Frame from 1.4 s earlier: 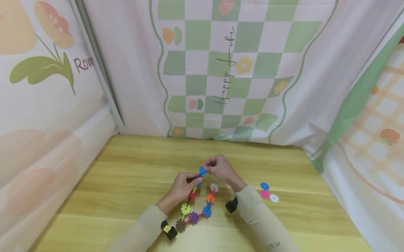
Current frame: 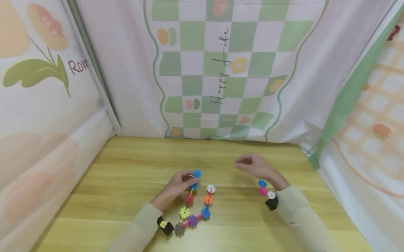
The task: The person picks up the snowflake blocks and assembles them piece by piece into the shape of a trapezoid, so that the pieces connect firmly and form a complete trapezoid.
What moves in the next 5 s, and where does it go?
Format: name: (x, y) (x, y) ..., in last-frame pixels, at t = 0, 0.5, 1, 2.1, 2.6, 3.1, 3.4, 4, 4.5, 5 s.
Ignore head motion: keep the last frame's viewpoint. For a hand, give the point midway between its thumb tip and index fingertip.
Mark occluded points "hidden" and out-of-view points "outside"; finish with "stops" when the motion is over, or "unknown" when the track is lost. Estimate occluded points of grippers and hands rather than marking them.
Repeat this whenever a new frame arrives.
dark blue snowflake block: (262, 184) (262, 183) (254, 183) (195, 177) (194, 177) (193, 178) (193, 177) (196, 179) stops
pink snowflake block: (263, 191) (263, 191) (263, 191) (263, 191) (263, 191) (263, 191) (263, 191) (261, 192) (259, 192) (242, 187)
left hand: (206, 177) (201, 174) (198, 173) (197, 172) (198, 172) (199, 173) (199, 174) (204, 176) stops
right hand: (244, 164) (269, 183) (262, 182) (204, 179) (203, 179) (202, 179) (202, 179) (241, 181) (266, 194) (249, 187)

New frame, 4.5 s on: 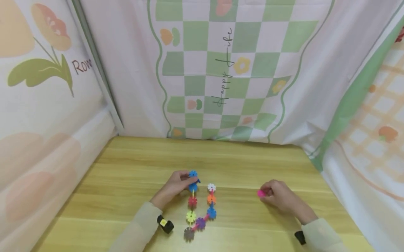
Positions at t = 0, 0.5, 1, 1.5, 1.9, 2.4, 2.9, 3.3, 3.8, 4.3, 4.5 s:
pink snowflake block: (261, 194) (244, 189) (214, 183) (203, 184) stops
white snowflake block: (275, 197) (275, 197) (275, 197) (275, 197) (275, 197) (275, 197) (275, 197) (275, 197) (269, 196) (232, 187) (214, 186)
right hand: (268, 196) (251, 188) (222, 182) (212, 182) (211, 180) (215, 180) (270, 184) (286, 198) (277, 196) (241, 187) (224, 187)

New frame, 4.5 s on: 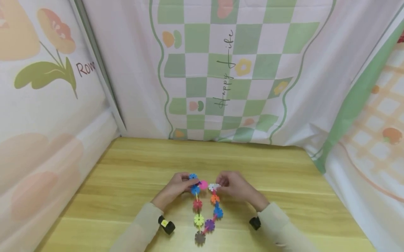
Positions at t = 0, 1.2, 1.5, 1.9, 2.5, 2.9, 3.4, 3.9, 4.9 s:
multicolored snowflake block chain: (199, 220) (201, 217) (202, 217) (203, 216) (204, 217) (205, 217) (206, 213) (204, 215) (201, 215)
white snowflake block: (215, 187) (207, 184) (207, 183) (209, 183) (208, 182) (209, 182) (208, 180) (208, 181) (202, 182)
right hand: (226, 188) (214, 185) (213, 184) (214, 183) (214, 183) (215, 184) (212, 181) (215, 184) (212, 184)

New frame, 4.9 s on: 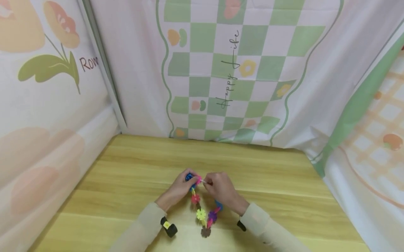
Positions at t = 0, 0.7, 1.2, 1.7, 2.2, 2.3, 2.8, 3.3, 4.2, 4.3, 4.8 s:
multicolored snowflake block chain: (201, 215) (203, 216) (203, 217) (199, 212) (202, 214) (203, 213) (198, 204) (199, 204) (200, 199) (200, 199) (203, 199)
blue snowflake block: (189, 176) (190, 178) (192, 178) (189, 176) (187, 174) (187, 173) (193, 166) (197, 166) (199, 164) stops
dark blue snowflake block: (192, 180) (194, 182) (195, 182) (192, 177) (192, 176) (192, 175) (197, 168) (201, 169) (204, 167) stops
pink snowflake block: (199, 180) (200, 181) (201, 181) (196, 179) (197, 178) (197, 178) (202, 171) (205, 172) (208, 171) stops
white snowflake block: (204, 182) (206, 183) (206, 183) (201, 181) (202, 180) (202, 180) (206, 173) (210, 174) (212, 173) stops
right hand: (213, 184) (214, 186) (215, 186) (218, 185) (225, 203) (224, 207) (225, 211) (223, 202) (224, 197) stops

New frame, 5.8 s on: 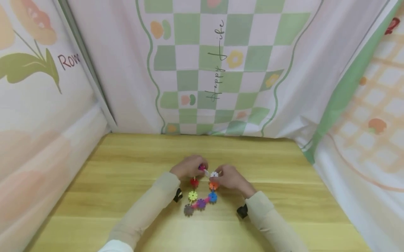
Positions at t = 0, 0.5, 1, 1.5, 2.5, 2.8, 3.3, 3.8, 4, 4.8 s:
multicolored snowflake block chain: (193, 196) (196, 200) (201, 201) (207, 199) (208, 196) (214, 174) (211, 176) (205, 180) stops
pink snowflake block: (202, 167) (196, 164) (191, 164) (190, 168) (191, 167) (192, 166) (188, 173) (187, 183) hidden hidden
white snowflake block: (206, 172) (201, 168) (197, 167) (198, 170) (198, 168) (199, 168) (193, 173) hidden hidden hidden
left hand: (215, 173) (210, 169) (205, 166) (207, 171) (208, 170) (208, 169) (205, 175) (202, 184) (203, 192) (205, 199)
right hand: (221, 177) (216, 171) (212, 168) (212, 169) (214, 167) (213, 166) (220, 170) (227, 207) (224, 207) (219, 198)

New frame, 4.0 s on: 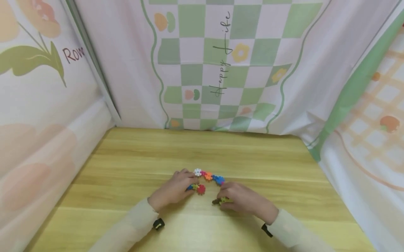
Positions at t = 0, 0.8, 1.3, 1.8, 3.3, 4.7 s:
left hand: (206, 188) (208, 195) (210, 194) (214, 196) (226, 197) (229, 198)
right hand: (227, 204) (222, 194) (222, 193) (221, 194) (244, 203) (239, 201)

